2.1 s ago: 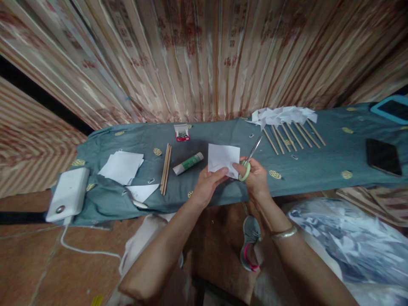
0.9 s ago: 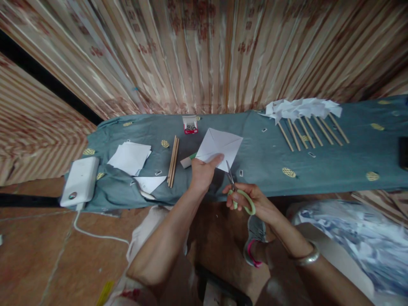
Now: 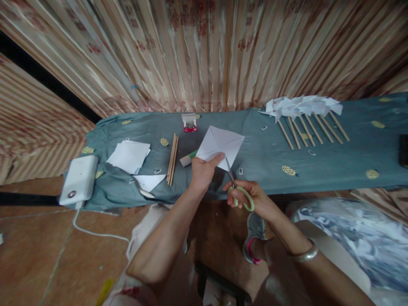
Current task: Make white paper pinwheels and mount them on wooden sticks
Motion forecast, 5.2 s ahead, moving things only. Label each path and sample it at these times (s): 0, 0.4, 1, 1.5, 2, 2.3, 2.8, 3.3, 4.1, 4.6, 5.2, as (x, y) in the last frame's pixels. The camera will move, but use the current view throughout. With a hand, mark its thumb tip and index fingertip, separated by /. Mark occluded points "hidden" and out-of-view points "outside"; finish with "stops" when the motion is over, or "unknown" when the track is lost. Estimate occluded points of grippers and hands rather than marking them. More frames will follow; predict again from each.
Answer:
white paper square with diagonal cuts: (221, 147) (221, 147) (220, 146) (219, 147) (223, 149) (222, 150) (224, 151) (223, 151) (214, 146) (234, 161) (232, 161)
green-handled scissors: (234, 185) (234, 185) (234, 184) (235, 185) (236, 184) (236, 184) (236, 183) (237, 183) (250, 180) (260, 162) (263, 155)
left hand: (226, 154)/(221, 149) (224, 153)/(221, 150) (220, 151)/(219, 149) (221, 151)/(218, 149) (224, 156)/(220, 154) (223, 155)/(220, 153) (224, 157)/(222, 153) (225, 156)/(222, 151) (219, 153)/(215, 150) (230, 168)/(227, 151) (219, 170)/(227, 164)
right hand: (229, 192)/(225, 194) (228, 191)/(227, 195) (227, 195)/(226, 196) (226, 197)/(227, 193) (227, 197)/(229, 192) (227, 197)/(229, 192) (227, 196)/(230, 191) (226, 195)/(229, 191) (244, 184)/(248, 177) (257, 166)/(262, 163) (267, 159)/(267, 156)

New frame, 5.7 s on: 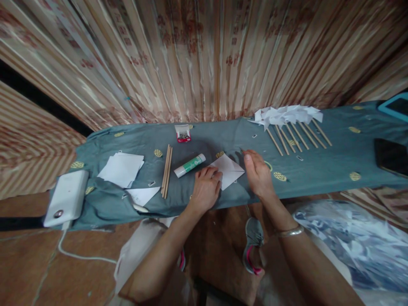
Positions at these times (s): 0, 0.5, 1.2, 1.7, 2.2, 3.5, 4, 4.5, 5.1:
green and white glue stick: (190, 165) (190, 165) (188, 167) (233, 178) (233, 169) (220, 168) (249, 162) (257, 164) (251, 165)
white glue stick cap: (178, 172) (178, 172) (181, 171) (212, 187) (210, 176) (218, 174) (197, 166) stops
left hand: (219, 182)/(223, 175) (217, 184)/(218, 176) (187, 172)/(186, 162) (221, 175)/(222, 176) (226, 175)/(222, 169) (220, 173)/(219, 174) (198, 168)/(200, 157) (198, 172)/(198, 160) (220, 181)/(225, 171)
right hand: (245, 158)/(240, 152) (240, 169)/(245, 155) (240, 169)/(242, 158) (228, 172)/(223, 165) (225, 168)/(221, 165) (228, 167)/(230, 167) (251, 156)/(250, 162) (255, 159)/(256, 160) (249, 163)/(253, 164)

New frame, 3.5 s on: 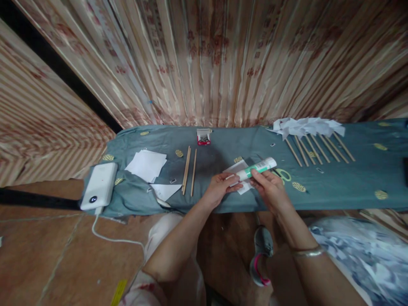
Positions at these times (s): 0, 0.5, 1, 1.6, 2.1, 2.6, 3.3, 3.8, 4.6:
green and white glue stick: (256, 169) (275, 168) (281, 170) (276, 172) (275, 167) (262, 163) (255, 164) (251, 164) (249, 167)
white glue stick cap: (240, 177) (217, 168) stops
left hand: (242, 176)/(240, 177) (218, 169)/(220, 159) (217, 173)/(218, 162) (240, 184)/(245, 174) (247, 196)/(247, 181) (248, 197)/(249, 181) (248, 196)/(248, 184) stops
right hand: (252, 170)/(253, 171) (274, 162)/(272, 168) (278, 165)/(279, 167) (271, 169)/(275, 170) (270, 166)/(270, 168) (250, 169)/(256, 166) (244, 170)/(251, 169) (240, 170)/(247, 167) (240, 173)/(245, 167)

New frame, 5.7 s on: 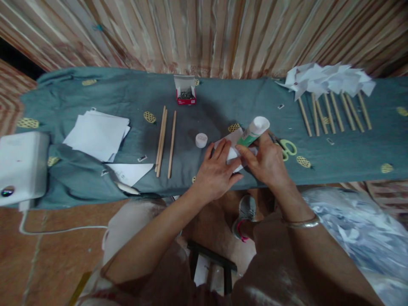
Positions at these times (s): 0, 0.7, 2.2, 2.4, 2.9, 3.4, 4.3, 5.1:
white paper square with diagonal cuts: (233, 151) (232, 152) (232, 152) (232, 152) (233, 151) (233, 151) (244, 150) (248, 157)
green and white glue stick: (251, 136) (248, 136) (249, 135) (249, 136) (252, 138) (252, 134) (290, 130) (286, 137)
left hand: (241, 176)/(240, 161) (241, 176)/(238, 163) (241, 177)/(239, 163) (241, 177)/(238, 163) (241, 177)/(239, 162) (241, 177)/(240, 161) (241, 176)/(242, 159) (201, 141)/(203, 129)
right hand: (236, 145)/(246, 137) (233, 148)/(241, 139) (234, 146)/(242, 137) (233, 149)/(242, 140) (238, 149)/(245, 141) (237, 145)/(245, 138) (268, 136)/(274, 135) (290, 131)/(279, 135)

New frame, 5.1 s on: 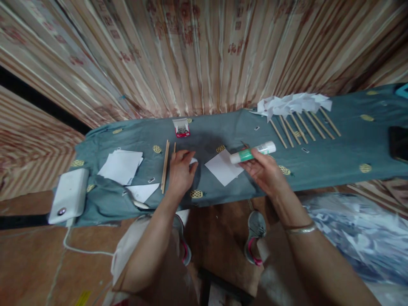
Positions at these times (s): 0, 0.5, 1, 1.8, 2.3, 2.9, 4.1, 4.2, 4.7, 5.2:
green and white glue stick: (252, 153) (242, 156) (238, 158) (230, 162) (208, 163) (196, 159) stops
white glue stick cap: (193, 162) (211, 164) (212, 165) (213, 170) (196, 172) (185, 167) stops
left hand: (195, 163)/(196, 154) (214, 169)/(211, 160) (217, 171)/(213, 161) (217, 176)/(213, 166) (205, 170)/(203, 164) (218, 179)/(220, 175) (226, 191)/(231, 186) (226, 190)/(231, 187) (226, 187)/(230, 186) (226, 186)/(232, 186)
right hand: (252, 149)/(248, 152) (242, 155)/(242, 155) (239, 158)/(240, 157) (229, 161)/(230, 164) (221, 166)/(222, 162) (239, 178)/(230, 169) (233, 182)/(232, 185) stops

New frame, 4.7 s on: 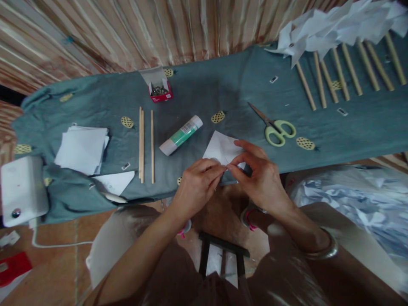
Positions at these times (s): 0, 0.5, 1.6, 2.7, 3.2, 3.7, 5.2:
white paper square with diagonal cuts: (224, 154) (224, 154) (224, 156) (216, 157) (221, 163) (219, 159) (219, 157)
left hand: (222, 174)/(228, 170) (222, 172)/(230, 170) (224, 173)/(228, 169) (222, 178)/(222, 175) (220, 185)/(222, 181) (223, 184)/(228, 177) (222, 183)/(225, 179)
right hand: (232, 165)/(231, 169) (231, 165)/(231, 168) (245, 164)/(230, 150) (236, 178)/(230, 162) (232, 172)/(228, 173) (226, 168)/(224, 167) (226, 174)/(218, 168)

